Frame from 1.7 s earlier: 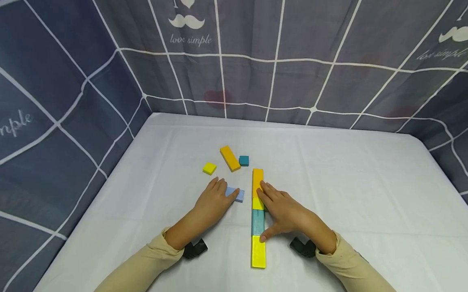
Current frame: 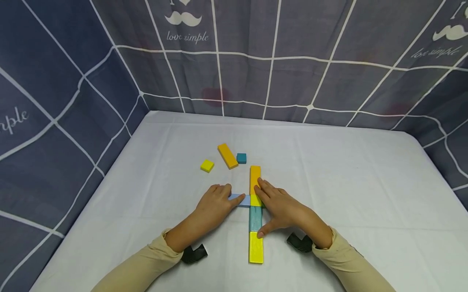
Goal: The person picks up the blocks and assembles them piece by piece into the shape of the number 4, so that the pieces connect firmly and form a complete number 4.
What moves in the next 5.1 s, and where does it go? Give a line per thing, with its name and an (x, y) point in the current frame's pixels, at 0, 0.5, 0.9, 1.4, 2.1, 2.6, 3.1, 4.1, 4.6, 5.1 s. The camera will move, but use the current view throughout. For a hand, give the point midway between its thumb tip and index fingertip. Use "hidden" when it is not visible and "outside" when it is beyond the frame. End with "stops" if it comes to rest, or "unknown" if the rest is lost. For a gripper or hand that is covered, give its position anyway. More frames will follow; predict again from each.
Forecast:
small yellow square block: (207, 165) (207, 165) (207, 165) (207, 165) (207, 165) (207, 165) (206, 164) (207, 168) (213, 181) (218, 193)
left hand: (235, 200) (235, 198) (236, 197) (237, 198) (236, 199) (224, 183) (211, 173) (209, 181) (216, 197) (221, 207)

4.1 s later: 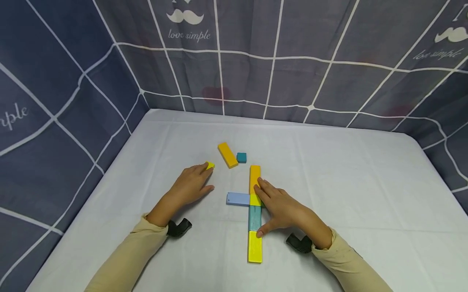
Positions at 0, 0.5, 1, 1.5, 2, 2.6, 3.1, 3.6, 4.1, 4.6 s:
small yellow square block: (208, 167) (213, 181) (218, 192) (220, 195) stops
left hand: (209, 180) (215, 197) (221, 207) (222, 209) (223, 207) (223, 207) (220, 206) stops

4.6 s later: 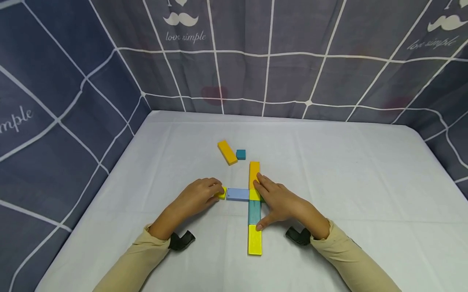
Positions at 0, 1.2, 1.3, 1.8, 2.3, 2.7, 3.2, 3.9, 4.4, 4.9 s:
long orange block: (227, 152) (227, 152) (227, 152) (228, 155) (226, 164) (225, 170) (225, 171) stops
left hand: (218, 199) (222, 174) (225, 167) (232, 164) (226, 172) (224, 178) (222, 182) (221, 186) (221, 187) unknown

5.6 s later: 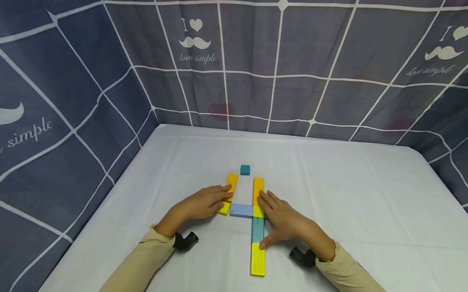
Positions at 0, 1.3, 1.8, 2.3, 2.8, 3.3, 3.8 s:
small teal cube: (245, 170) (245, 170) (245, 170) (240, 172) (236, 172) stops

